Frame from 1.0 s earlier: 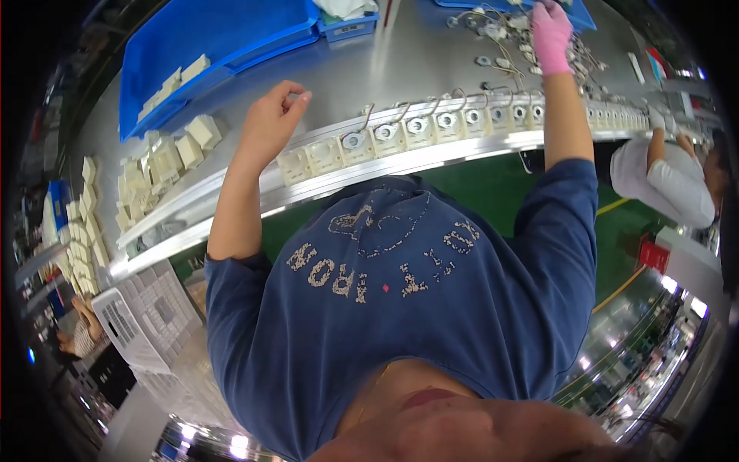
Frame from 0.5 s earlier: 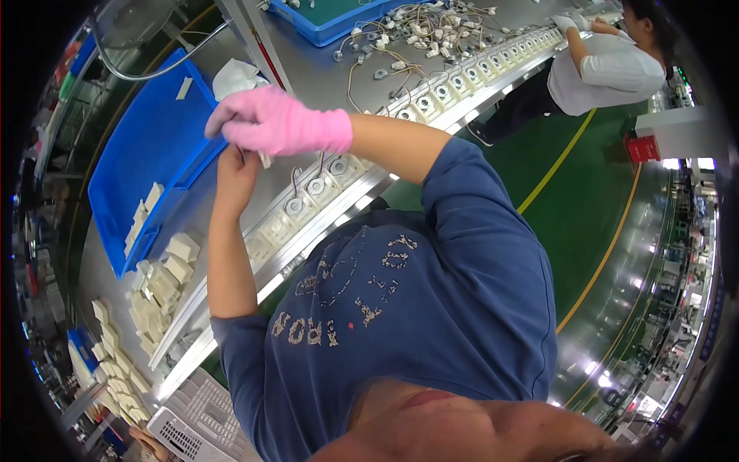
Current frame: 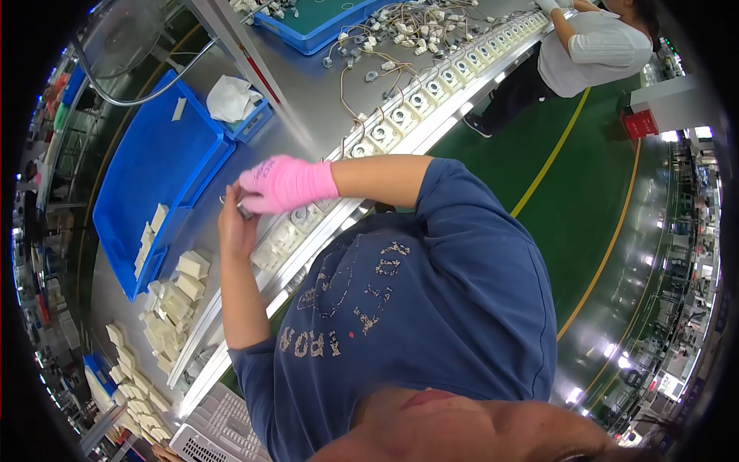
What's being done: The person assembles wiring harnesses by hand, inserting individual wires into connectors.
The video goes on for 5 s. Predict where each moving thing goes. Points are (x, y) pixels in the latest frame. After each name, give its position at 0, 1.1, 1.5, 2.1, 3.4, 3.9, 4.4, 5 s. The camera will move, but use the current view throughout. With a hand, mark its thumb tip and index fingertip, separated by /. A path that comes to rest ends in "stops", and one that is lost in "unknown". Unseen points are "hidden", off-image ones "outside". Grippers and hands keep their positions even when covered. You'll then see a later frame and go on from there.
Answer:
round metal component with wire lead and white plug: (240, 207) (269, 233) (269, 230) (274, 234) stops
left hand: (224, 186)/(248, 177) (281, 238)/(276, 234) (282, 234)/(275, 228) (282, 233)/(276, 227) (280, 228)/(277, 225) (286, 230)/(278, 226) (263, 235)/(254, 230) (242, 241)/(237, 236)
right hand: (256, 200)/(258, 185) (295, 236)/(291, 224) (293, 236)/(286, 227) (283, 226)/(275, 219) (295, 218)/(293, 215) (297, 218)/(293, 207) (368, 93)/(373, 89) (319, 69)/(325, 68)

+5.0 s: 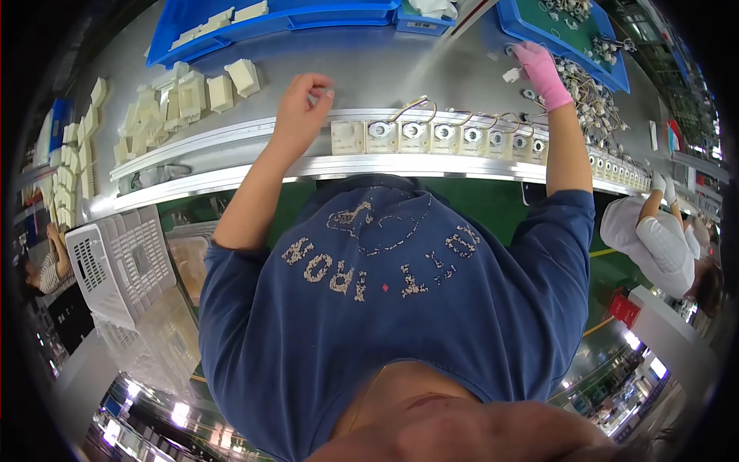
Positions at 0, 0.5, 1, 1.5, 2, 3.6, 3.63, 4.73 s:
round metal component with wire lead and white plug: (516, 65) (366, 45) (324, 69) (342, 118) (342, 119) (340, 120) (341, 120) (329, 108)
left hand: (332, 97)/(331, 89) (350, 70)/(351, 87) (342, 63)/(355, 70) (344, 129)/(340, 121) (336, 128)/(340, 119) (348, 125)/(344, 120) (348, 123)/(345, 119) (323, 110)/(323, 89)
right hand: (511, 52)/(513, 56) (412, 29)/(406, 31) (338, 94)/(352, 80) (353, 144)/(358, 127) (344, 140)/(350, 132) (360, 123)/(357, 121) (362, 123)/(358, 121) (326, 149)/(331, 127)

